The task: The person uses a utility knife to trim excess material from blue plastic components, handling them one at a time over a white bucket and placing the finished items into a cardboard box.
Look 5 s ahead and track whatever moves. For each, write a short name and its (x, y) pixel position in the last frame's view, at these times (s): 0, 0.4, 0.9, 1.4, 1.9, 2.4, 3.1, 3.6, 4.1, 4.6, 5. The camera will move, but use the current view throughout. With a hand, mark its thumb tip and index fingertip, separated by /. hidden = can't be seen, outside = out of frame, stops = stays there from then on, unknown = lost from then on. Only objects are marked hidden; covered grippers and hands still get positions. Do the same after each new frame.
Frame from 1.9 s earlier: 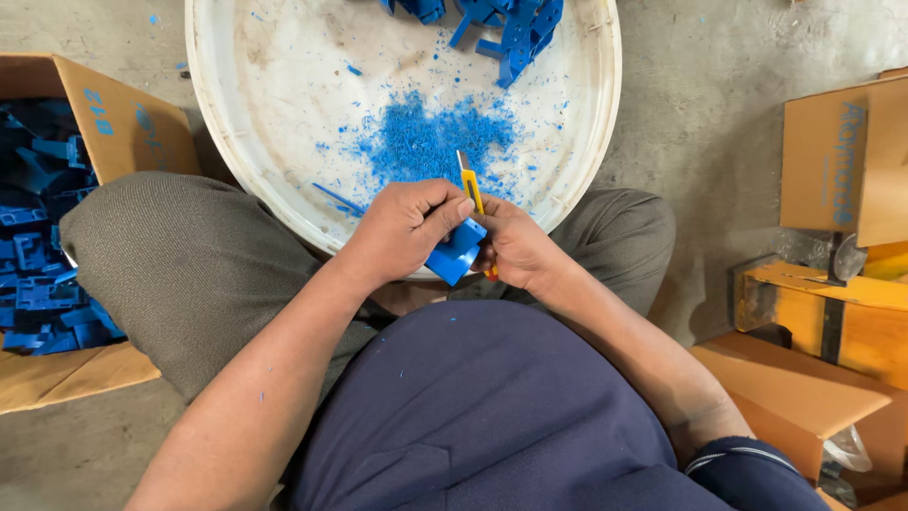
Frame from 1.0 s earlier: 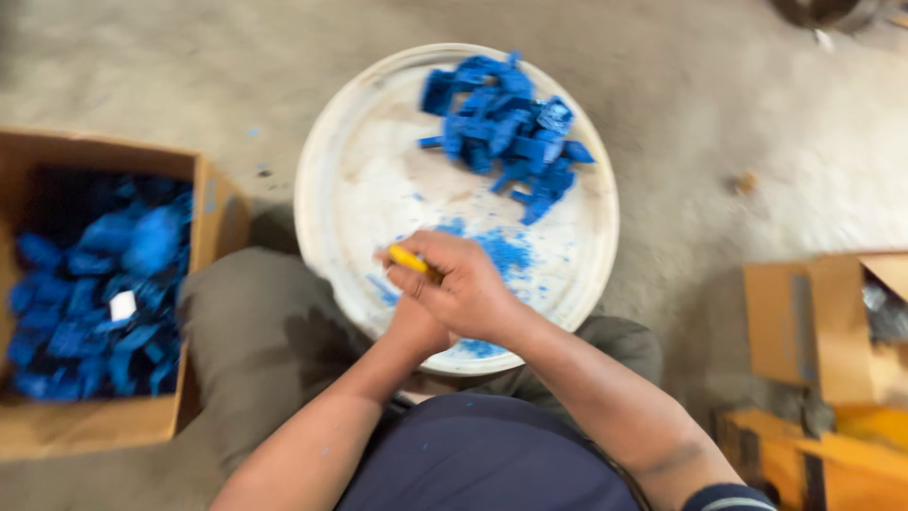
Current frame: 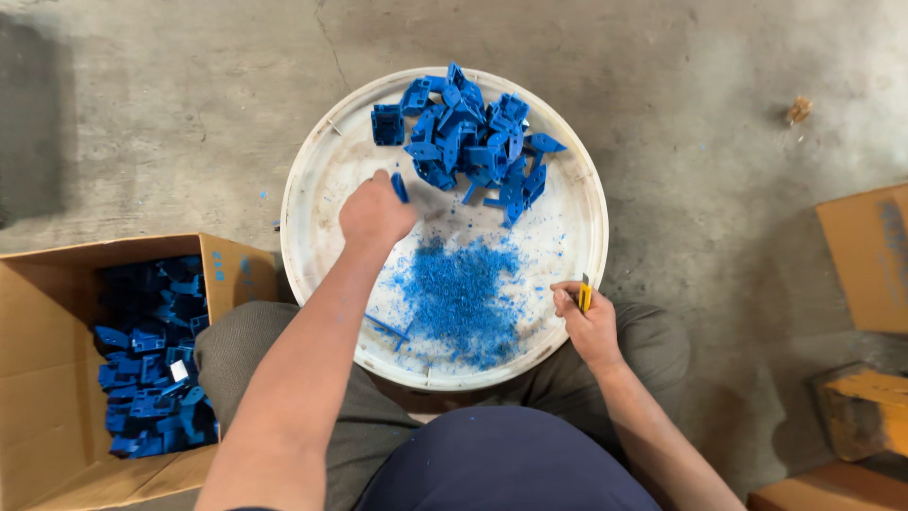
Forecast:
yellow utility knife: (585, 297) (524, 283) (463, 272) (459, 287) (490, 265) (451, 298) (450, 304) (449, 306) (448, 311) stops
blue plastic component: (399, 187) (435, 280) (414, 290) (411, 289) (399, 265) (406, 299) (410, 306) stops
left hand: (401, 204)/(387, 190) (426, 279)/(425, 253) (430, 292)/(437, 271) (434, 286)/(433, 270) (407, 269)/(410, 247) (426, 257)/(429, 257) (442, 276)/(437, 260) stops
right hand: (560, 294)/(554, 290) (528, 295)/(517, 275) (444, 281)/(447, 265) (453, 284)/(458, 272) (477, 275)/(476, 262) (445, 305)/(443, 290) (415, 345)/(446, 304) (414, 346)/(449, 308) (414, 339)/(454, 316) stops

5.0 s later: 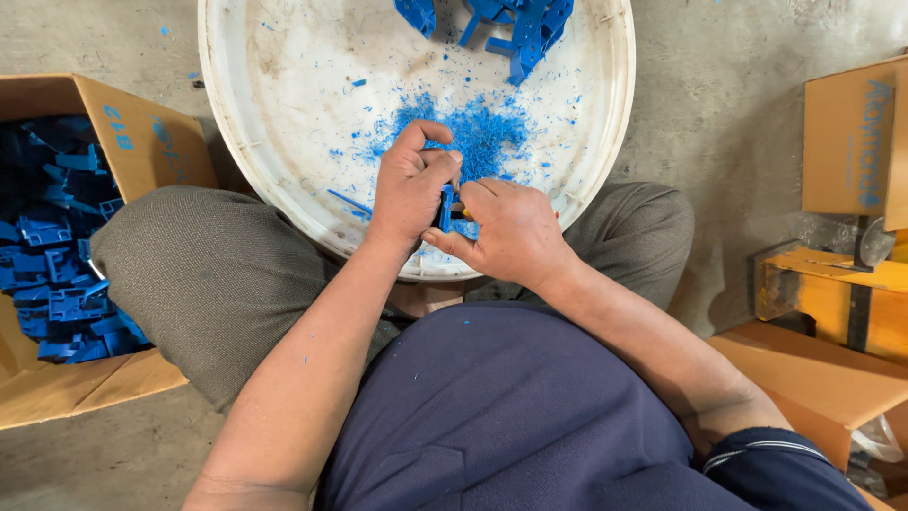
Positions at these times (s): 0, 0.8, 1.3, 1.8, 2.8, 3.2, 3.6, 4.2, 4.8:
yellow utility knife: (468, 212) (471, 219) (473, 230) (498, 187) (489, 191) (483, 205) (495, 195) stops
blue plastic component: (445, 207) (446, 204) (447, 206) (451, 180) (459, 193) (461, 192) (447, 179) (457, 158) (456, 155)
left hand: (457, 159)/(451, 142) (454, 152)/(446, 138) (456, 153)/(446, 140) (431, 125)/(444, 163) (452, 138)/(441, 181) (456, 135)/(444, 180) (432, 129)/(438, 160) (454, 166)/(441, 169) (456, 164)/(442, 168)
right hand: (428, 240)/(471, 217) (428, 238)/(472, 224) (429, 240)/(475, 231) (463, 192)/(482, 187) (441, 232)/(489, 191) (443, 230)/(487, 210) (454, 208)/(485, 203) (448, 201)/(490, 193) (455, 195)/(491, 198)

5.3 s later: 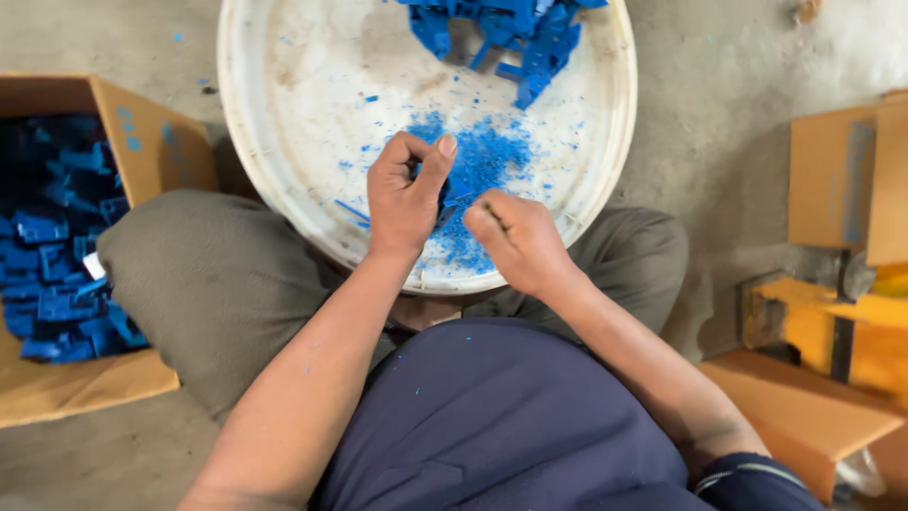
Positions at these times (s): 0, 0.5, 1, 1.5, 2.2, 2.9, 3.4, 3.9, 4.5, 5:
yellow utility knife: (495, 217) (473, 214) (470, 214) (469, 215) (475, 214) (498, 199) (488, 198) (480, 208) (477, 216) (477, 216)
left hand: (446, 145)/(433, 171) (440, 141)/(426, 177) (447, 143)/(428, 180) (448, 143)/(429, 180) (444, 142)/(427, 183) (461, 146)/(451, 175) (463, 153)/(449, 182) (467, 155)/(449, 184) (464, 152)/(447, 183) (453, 143)/(440, 177)
right hand: (469, 213)/(475, 222) (467, 218)/(461, 207) (463, 220)/(463, 209) (462, 220)/(462, 211) (464, 216)/(464, 202) (459, 229)/(482, 189) (443, 241)/(480, 198) (435, 256)/(479, 206) (437, 248)/(484, 222) (436, 242)/(480, 224)

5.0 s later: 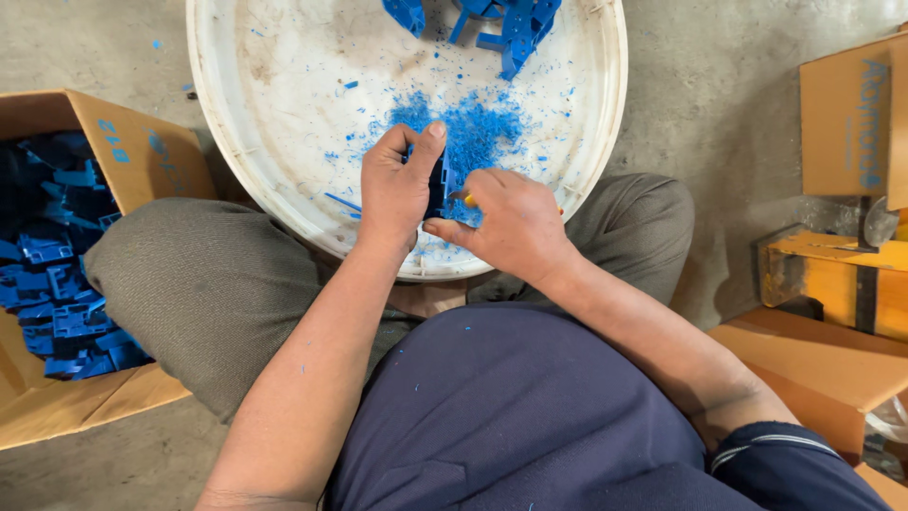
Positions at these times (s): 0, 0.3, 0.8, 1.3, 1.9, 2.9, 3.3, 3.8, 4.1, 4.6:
blue plastic component: (438, 187) (440, 189) (442, 188) (441, 189) (443, 188) (443, 176) (444, 176) (445, 182) (443, 178) (444, 170)
right hand: (430, 231)/(474, 208) (428, 233)/(475, 208) (428, 234)/(478, 211) (429, 232)/(473, 205) (429, 231)/(477, 218) (434, 218)/(473, 190) (433, 216)/(472, 188) (433, 224)/(478, 215) (435, 223)/(474, 224) (441, 203)/(474, 217)

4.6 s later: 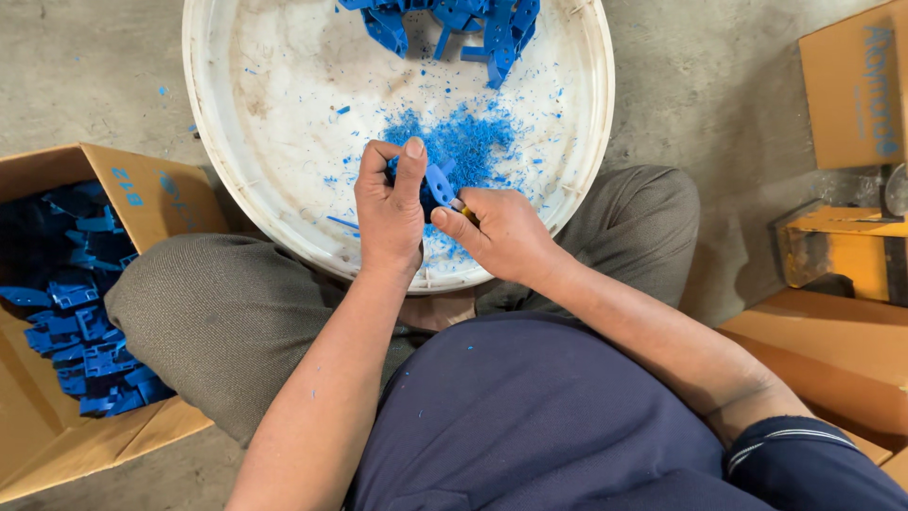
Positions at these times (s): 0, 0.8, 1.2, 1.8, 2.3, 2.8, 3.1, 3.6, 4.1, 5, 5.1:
yellow utility knife: (467, 212) (462, 216) (483, 203) (471, 212) (475, 223) (484, 192) (481, 194) (473, 201) (472, 222) (497, 188) (499, 188)
blue plastic component: (436, 187) (436, 188) (436, 193) (441, 202) (435, 193) (446, 202) (447, 206) (447, 215) (447, 213) (451, 202) (453, 203)
left hand: (415, 146)/(410, 170) (411, 146)/(406, 172) (407, 145)/(415, 170) (412, 140)/(423, 178) (404, 145)/(415, 170) (431, 163)/(426, 157) (441, 160)/(432, 171) (443, 168)/(430, 176) (440, 167)/(426, 177) (438, 156)/(438, 195) (436, 155)/(439, 195)
right hand: (435, 220)/(470, 229) (433, 227)/(471, 229) (440, 227)/(476, 202) (440, 239)/(476, 215) (442, 238)/(477, 235) (458, 201)/(479, 207) (446, 244)/(470, 197) (436, 259)/(472, 205) (433, 251)/(482, 230) (461, 205)/(479, 189) (458, 215)/(483, 192)

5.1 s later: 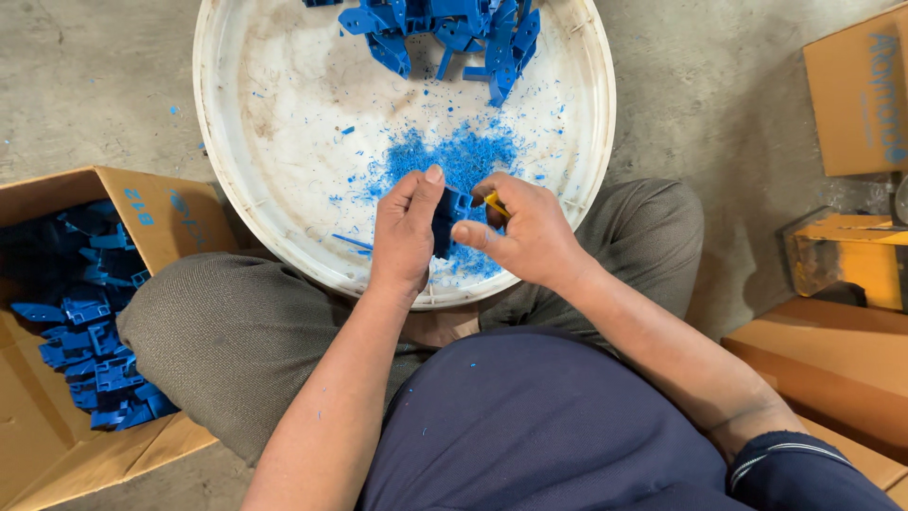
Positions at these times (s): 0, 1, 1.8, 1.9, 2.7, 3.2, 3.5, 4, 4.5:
yellow utility knife: (497, 203) (481, 216) (482, 208) (478, 212) (485, 210) (476, 216) (477, 222) (492, 208) (473, 216)
blue plastic component: (451, 219) (452, 223) (445, 214) (448, 213) (437, 211) (445, 210) (445, 211) (436, 208) (445, 226)
left hand: (433, 171)/(437, 210) (443, 178)/(439, 215) (419, 171)/(427, 208) (425, 172)/(430, 209) (430, 177)/(426, 197) (441, 203)/(429, 194) (442, 202)/(428, 195) (431, 176)/(436, 188) (438, 179)/(438, 203)
right hand: (456, 231)/(481, 206) (439, 260)/(483, 220) (448, 242)/(483, 213) (443, 243)/(479, 213) (449, 232)/(478, 219) (439, 237)/(478, 223) (441, 231)/(481, 233) (448, 240)/(483, 214) (434, 279)/(471, 219)

